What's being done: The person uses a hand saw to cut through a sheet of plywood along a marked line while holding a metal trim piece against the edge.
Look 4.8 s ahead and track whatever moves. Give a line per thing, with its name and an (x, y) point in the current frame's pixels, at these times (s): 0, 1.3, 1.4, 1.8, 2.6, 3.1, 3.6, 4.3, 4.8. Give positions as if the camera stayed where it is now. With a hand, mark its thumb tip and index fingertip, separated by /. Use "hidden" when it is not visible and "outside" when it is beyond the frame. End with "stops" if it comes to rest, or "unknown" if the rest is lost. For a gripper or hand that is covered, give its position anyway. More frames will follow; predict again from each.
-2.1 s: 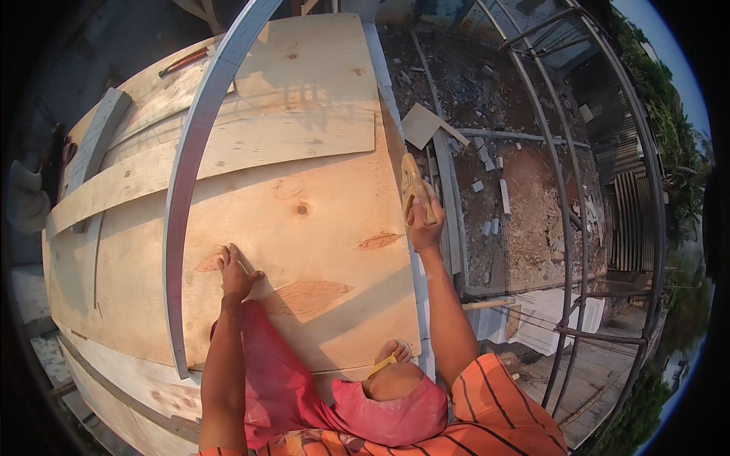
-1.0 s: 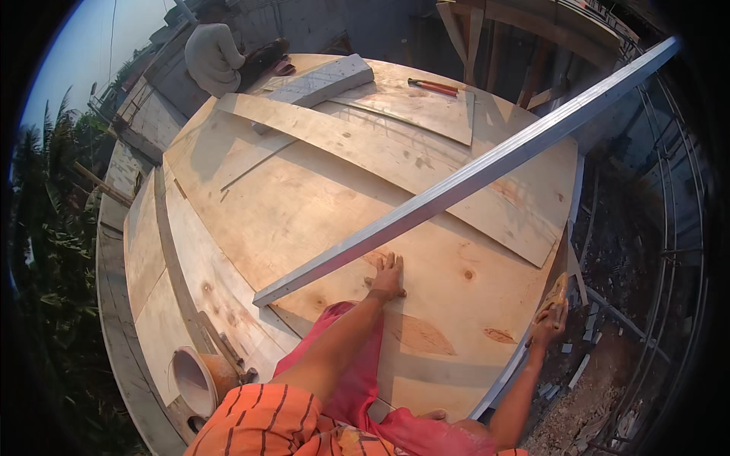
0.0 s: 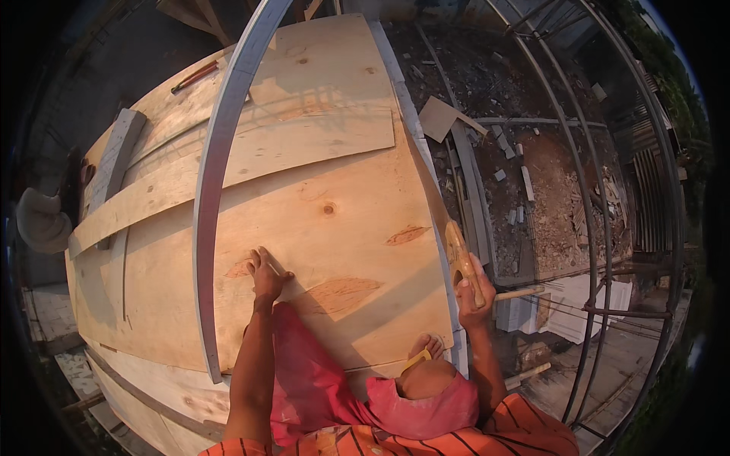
hand saw with wooden handle: (449, 228) (439, 180) (420, 152) (448, 245) (454, 240) (450, 243) (460, 267) (448, 212) (453, 220)
left hand: (291, 277)/(259, 247) (294, 277)/(268, 246) (291, 274)/(264, 243) (430, 266)/(454, 230) (449, 252)/(460, 240) (445, 254)/(456, 235) (460, 273)/(463, 261) (455, 221)/(453, 208) (457, 227)/(458, 217)
right hand: (467, 280)/(470, 254) (440, 216)/(449, 197) (423, 181)/(431, 165) (446, 280)/(461, 254) (448, 288)/(472, 261) (443, 278)/(463, 247) (457, 291)/(471, 263) (448, 236)/(457, 214) (453, 247)/(460, 228)

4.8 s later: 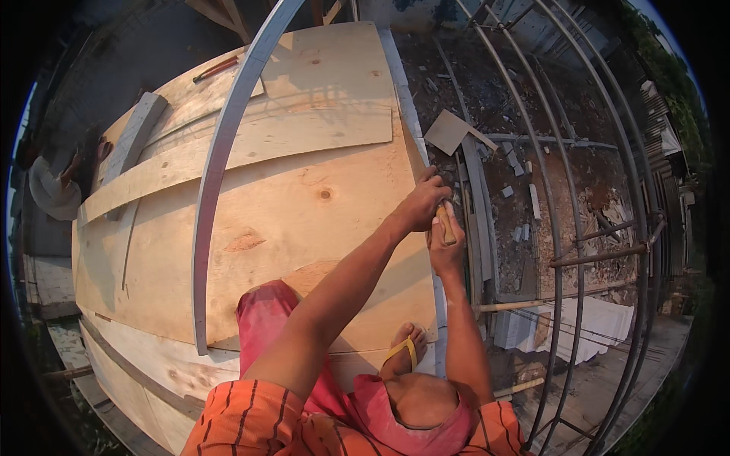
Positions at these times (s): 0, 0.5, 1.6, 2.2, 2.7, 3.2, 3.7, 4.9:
hand saw with wooden handle: (438, 205) (441, 243) (443, 246) (452, 212) (424, 191) (427, 186) (445, 212) (435, 272)
left hand: (443, 213)/(443, 203) (445, 245)/(446, 236) (447, 250)/(453, 232) (458, 257)/(463, 213) (442, 225)/(433, 193) (443, 227)/(438, 195) (457, 245)/(454, 213) (449, 287)/(441, 255)
right hand: (437, 230)/(445, 214) (437, 258)/(450, 236) (439, 267)/(452, 240) (467, 260)/(466, 242) (421, 231)/(438, 206) (425, 229)/(439, 207) (442, 257)/(455, 235) (430, 295)/(445, 271)

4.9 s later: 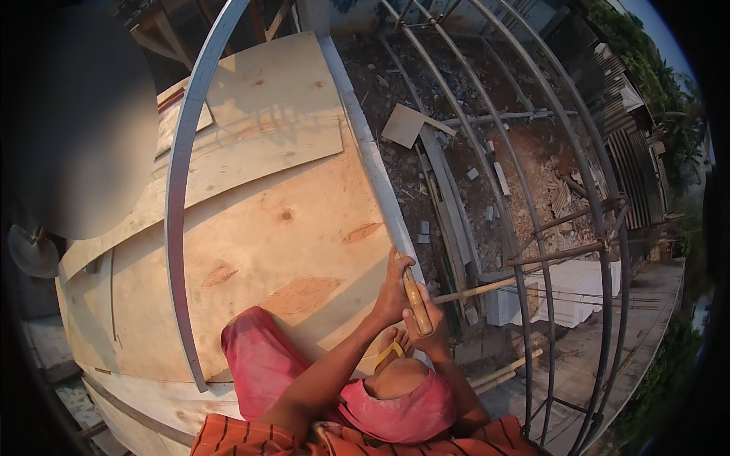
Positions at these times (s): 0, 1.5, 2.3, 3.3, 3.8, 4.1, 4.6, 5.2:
hand saw with wooden handle: (406, 274) (376, 187) (393, 216) (399, 208) (401, 228) (413, 279) (414, 276) (415, 307)
left hand: (423, 285)/(410, 255) (355, 218)/(360, 174) (392, 225)/(393, 213) (400, 223)/(396, 207) (407, 237)/(404, 221) (419, 280)/(416, 266) (419, 276)/(417, 261) (420, 300)/(416, 287)
right hand: (405, 297)/(416, 271) (375, 224)/(386, 198) (392, 240)/(399, 217) (395, 227)/(400, 206) (400, 248)/(407, 224) (414, 293)/(419, 269) (415, 290)/(420, 265) (416, 319)/(421, 293)

